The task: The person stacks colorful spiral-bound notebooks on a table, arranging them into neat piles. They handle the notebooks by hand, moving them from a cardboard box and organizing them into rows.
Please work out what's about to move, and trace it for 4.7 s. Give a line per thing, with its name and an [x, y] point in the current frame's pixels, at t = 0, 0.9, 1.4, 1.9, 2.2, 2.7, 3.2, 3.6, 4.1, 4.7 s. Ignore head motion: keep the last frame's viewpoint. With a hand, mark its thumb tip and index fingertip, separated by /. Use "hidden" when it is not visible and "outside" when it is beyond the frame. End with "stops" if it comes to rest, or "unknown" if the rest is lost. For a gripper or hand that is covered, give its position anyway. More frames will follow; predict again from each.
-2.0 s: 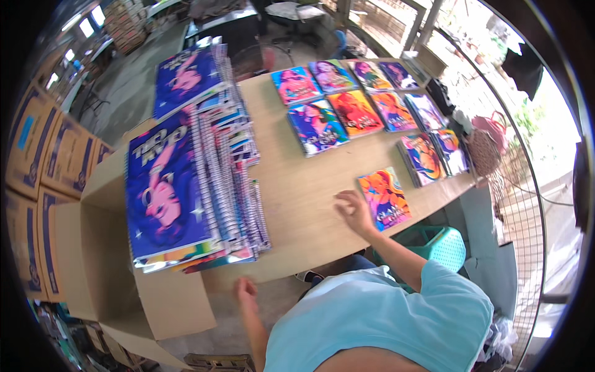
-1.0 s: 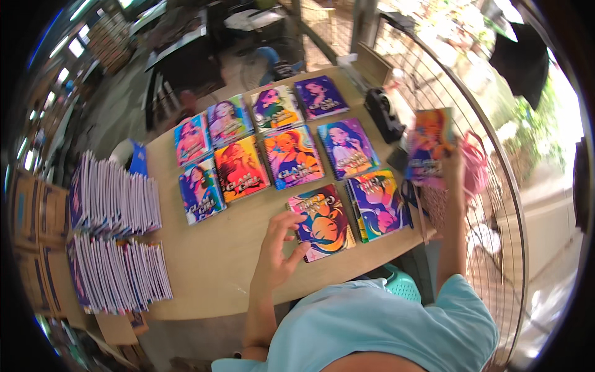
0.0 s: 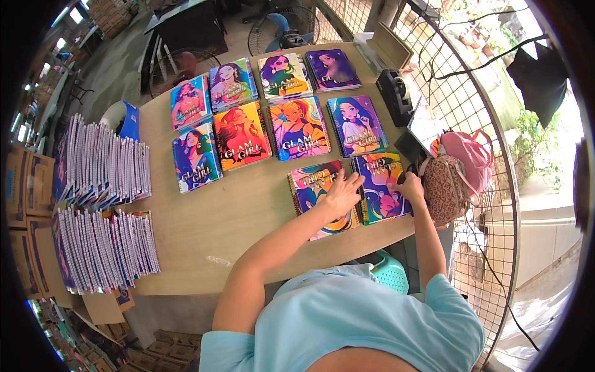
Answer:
purple and yellow notebook: [383, 186] [236, 240] [233, 241] hidden hidden hidden hidden hidden hidden hidden
blue Glam Girl notebook: [197, 158] [197, 158] [198, 157] [226, 245] hidden hidden hidden hidden hidden hidden
pink and cyan notebook: [190, 101] [190, 101] [189, 103] [212, 201] [209, 228] [209, 228] [209, 228] [209, 228] hidden hidden
red and yellow notebook: [242, 136] [242, 136] [242, 136] [242, 136] [242, 136] [243, 137] [228, 130] [233, 246] [213, 242] [213, 242]
green and lilac notebook: [232, 84] [232, 84] [232, 84] [232, 84] [232, 84] [230, 87] [226, 84] [205, 131] [223, 229] [223, 229]
orange and pink notebook: [299, 127] [299, 127] [299, 127] [299, 127] [299, 127] [299, 127] [299, 127] [299, 127] [299, 127] [258, 167]
left hand: [351, 202]/[357, 198] [224, 243]/[211, 232] [189, 166]/[174, 164] [218, 252]/[211, 244] [217, 241]/[207, 237] [248, 150]/[221, 145] [226, 153]/[211, 147] [224, 258]/[207, 248] [247, 209]/[226, 196] [246, 190]/[236, 180]
right hand: [395, 187]/[410, 177] [258, 226]/[252, 203] [180, 114]/[172, 116] [241, 172]/[246, 148] [249, 197]/[254, 173] [240, 100]/[215, 96] [239, 94]/[216, 92] [247, 109]/[245, 102] [278, 125]/[272, 107] [288, 74]/[278, 73]

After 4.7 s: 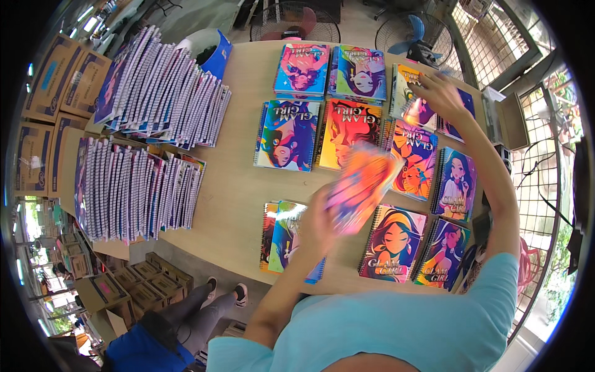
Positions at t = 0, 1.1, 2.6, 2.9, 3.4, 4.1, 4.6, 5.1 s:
orange and pink notebook: [361, 189] [265, 237] hidden hidden hidden hidden hidden hidden
sunglasses girl notebook: [414, 97] [296, 240] hidden hidden hidden hidden hidden hidden
dark purple notebook: [459, 113] [454, 111] [278, 223] [278, 223] hidden hidden hidden hidden
headband girl notebook: [393, 244] [393, 244] [318, 247] [288, 238] [276, 238] hidden hidden hidden
purple and yellow notebook: [443, 254] [443, 254] [456, 269] [457, 264] [324, 265] [297, 245] [297, 245] hidden
blue Glam Girl notebook: [287, 135] [287, 135] [287, 135] [287, 135] [287, 135] [289, 133] [259, 196] hidden
pink and cyan notebook: [302, 69] [302, 69] [302, 69] [302, 69] [302, 69] [302, 68] [373, 64] [290, 248]
left hand: [336, 206]/[329, 188] [443, 187]/[436, 178] [296, 245]/[289, 231] [269, 241]/[259, 225] [250, 234]/[261, 220] [309, 153]/[318, 152] [244, 190]/[238, 169] [254, 217]/[251, 204]
right hand: [426, 98]/[418, 91] [454, 123]/[440, 111] [444, 271]/[433, 252] [451, 275]/[446, 256] [344, 260]/[370, 222] [319, 66]/[330, 62] [400, 88]/[418, 62] [333, 232]/[353, 209]

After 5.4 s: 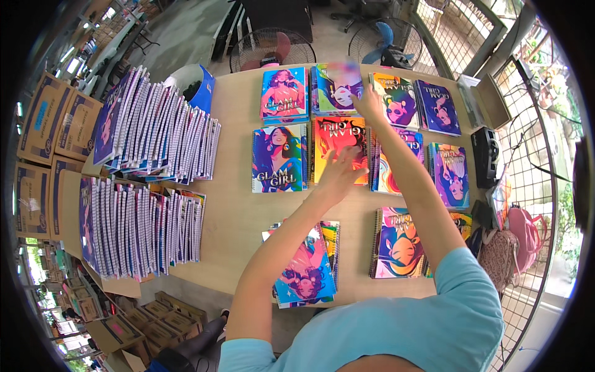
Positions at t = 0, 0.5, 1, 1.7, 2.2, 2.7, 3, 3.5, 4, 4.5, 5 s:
red and yellow notebook: [340, 149] [321, 164] [330, 244] hidden hidden hidden hidden hidden hidden hidden hidden
green and lilac notebook: [338, 86] [372, 75] [294, 257] [285, 255] hidden hidden hidden hidden hidden hidden hidden
orange and pink notebook: [398, 162] [398, 162] [398, 162] [396, 160] [290, 269] hidden hidden hidden hidden hidden hidden
sunglasses girl notebook: [396, 100] [396, 100] [396, 100] [388, 99] [387, 209] [302, 258] [302, 258] [302, 258] hidden hidden hidden
violet and teal notebook: [451, 175] [451, 175] [451, 175] [451, 175] [451, 175] [451, 175] [439, 172] [467, 193] hidden hidden hidden
dark purple notebook: [438, 107] [438, 107] [438, 107] [438, 107] [438, 107] [438, 107] [429, 106] [470, 88] [287, 266] [286, 260] hidden
headband girl notebook: [399, 244] [399, 244] [399, 244] [399, 244] [399, 244] [399, 244] [399, 244] [399, 244] [399, 244] [398, 238] [332, 280]
purple and yellow notebook: [460, 228] [460, 228] [460, 228] [460, 228] [460, 228] [460, 228] [460, 228] [460, 228] [460, 228] [447, 240] [447, 281]
left hand: [352, 177]/[364, 168] [301, 173]/[305, 165] [262, 251]/[253, 237] [422, 170]/[431, 162] [253, 251]/[253, 242] [378, 247]/[381, 210] [452, 179]/[461, 170] [438, 197]/[443, 190] [252, 259]/[247, 241] [412, 249]/[425, 245] [306, 273]/[303, 258]
right hand: [351, 99]/[367, 90] [388, 91]/[395, 78] [326, 275]/[341, 244] [400, 99]/[413, 91] [417, 218]/[437, 182] [411, 162]/[423, 144] [441, 111]/[453, 107] [475, 108]/[477, 100] [323, 269]/[341, 245] [456, 235]/[470, 231] [462, 266]/[475, 246]

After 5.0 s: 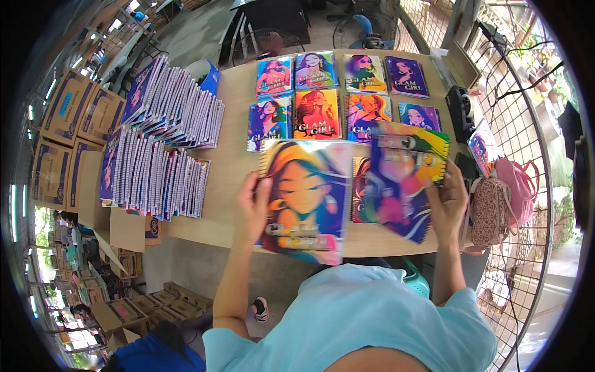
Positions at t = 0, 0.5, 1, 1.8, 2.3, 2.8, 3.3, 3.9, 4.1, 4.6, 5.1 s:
headband girl notebook: [303, 200] [258, 219] hidden hidden hidden hidden hidden hidden hidden hidden hidden
purple and yellow notebook: [404, 181] [288, 207] [282, 211] hidden hidden hidden hidden hidden hidden hidden hidden
blue Glam Girl notebook: [270, 122] [270, 122] [270, 122] [258, 196] hidden hidden hidden hidden hidden hidden hidden
pink and cyan notebook: [274, 75] [274, 75] [274, 75] [283, 61] [281, 208] [280, 210] [280, 210] hidden hidden hidden hidden
red and yellow notebook: [316, 114] [316, 114] [316, 114] [316, 114] [316, 114] [316, 115] [276, 87] [255, 208] [247, 192] [247, 192] hidden
green and lilac notebook: [315, 71] [315, 71] [315, 71] [315, 71] [315, 71] [313, 70] [318, 58] [281, 195] [281, 200] stops
orange and pink notebook: [368, 114] [368, 114] [368, 114] [368, 114] [368, 114] [368, 114] [368, 114] [368, 114] [368, 114] [370, 119] [323, 122]
sunglasses girl notebook: [364, 73] [364, 73] [364, 73] [364, 73] [364, 73] [364, 73] [364, 73] [364, 73] [364, 73] [364, 75] [373, 48]
left hand: [274, 179]/[274, 171] [251, 199]/[251, 194] [249, 181]/[235, 172] [230, 206]/[218, 191] [254, 203]/[245, 192] [303, 123]/[291, 118] [260, 100]/[249, 88] [238, 205]/[246, 198] [247, 192]/[237, 179] [361, 124]/[347, 112] [309, 129]/[300, 108]
right hand: [426, 179]/[436, 158] [316, 186]/[320, 161] [304, 144]/[316, 119] [300, 52]/[299, 39] [300, 200]/[325, 177] [305, 79]/[295, 74] [307, 70]/[299, 70] [309, 175]/[323, 155] [329, 158]/[340, 138] [353, 81]/[344, 77] [397, 62]/[393, 52]

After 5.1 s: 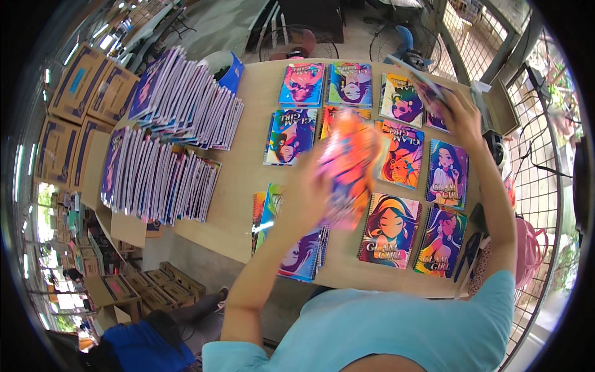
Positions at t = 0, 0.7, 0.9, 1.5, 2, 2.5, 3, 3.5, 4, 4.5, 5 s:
sunglasses girl notebook: [420, 84] [284, 233] [284, 233] [284, 233] hidden hidden hidden hidden hidden hidden hidden
violet and teal notebook: [447, 174] [447, 174] [447, 174] [445, 153] [267, 235] hidden hidden hidden hidden hidden hidden
dark purple notebook: [437, 113] [437, 113] [446, 107] [439, 106] [357, 196] [281, 239] [281, 239] hidden hidden hidden hidden
headband girl notebook: [390, 230] [390, 230] [390, 230] [390, 230] [390, 230] [390, 230] [391, 229] [273, 256] [271, 277] hidden hidden
purple and yellow notebook: [440, 242] [440, 242] [440, 242] [440, 242] [440, 242] [440, 242] [442, 246] [384, 274] [268, 234] [235, 219] [225, 223]
stack of spiral notebooks: hidden hidden hidden hidden hidden [291, 233] [291, 233] [285, 236] [280, 239] [241, 222] [235, 229]
left hand: [331, 171]/[324, 144] [271, 246]/[247, 219] [432, 210]/[424, 183] [431, 175]/[427, 162] [237, 230]/[236, 217] [351, 290]/[347, 259] [380, 232]/[364, 219] [243, 252]/[232, 222] [229, 221]/[259, 224] [207, 208]/[223, 214] [265, 169]/[266, 149]
right hand: [443, 104]/[441, 91] [379, 180]/[397, 164] [436, 127]/[439, 114] [436, 111]/[429, 105] [392, 186]/[401, 177] [419, 232]/[418, 219] [444, 241]/[439, 239] [428, 263]/[441, 219] [334, 220]/[323, 207] [272, 210]/[288, 199] [322, 99]/[332, 93]

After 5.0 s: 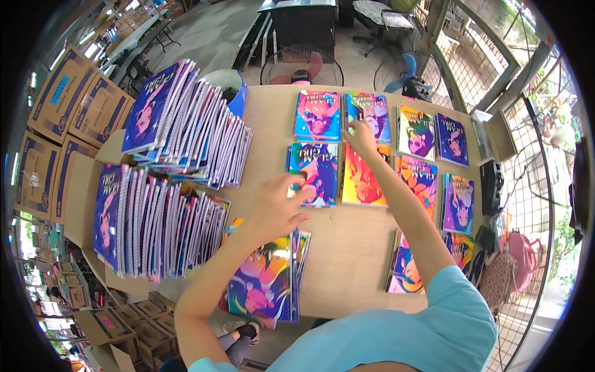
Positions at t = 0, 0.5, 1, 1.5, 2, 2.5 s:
blue Glam Girl notebook: [312, 174] [310, 173] [246, 280] hidden hidden hidden
pink and cyan notebook: [317, 115] [316, 112] [339, 232] [257, 286] stops
red and yellow notebook: [363, 177] [363, 177] [363, 177] [363, 177] [362, 175] [324, 217]
green and lilac notebook: [369, 116] [369, 116] [369, 116] [369, 116] [361, 118] [464, 157]
left hand: [303, 217]/[304, 197] [327, 180]/[334, 181] [215, 262]/[215, 250] [298, 246]/[290, 212] [383, 184]/[391, 183] [310, 213]/[301, 193]
right hand: [342, 134]/[351, 128] [333, 112]/[341, 104] [381, 238]/[397, 195] [360, 196]/[371, 178] [372, 120]/[387, 116] [472, 176]/[489, 153]

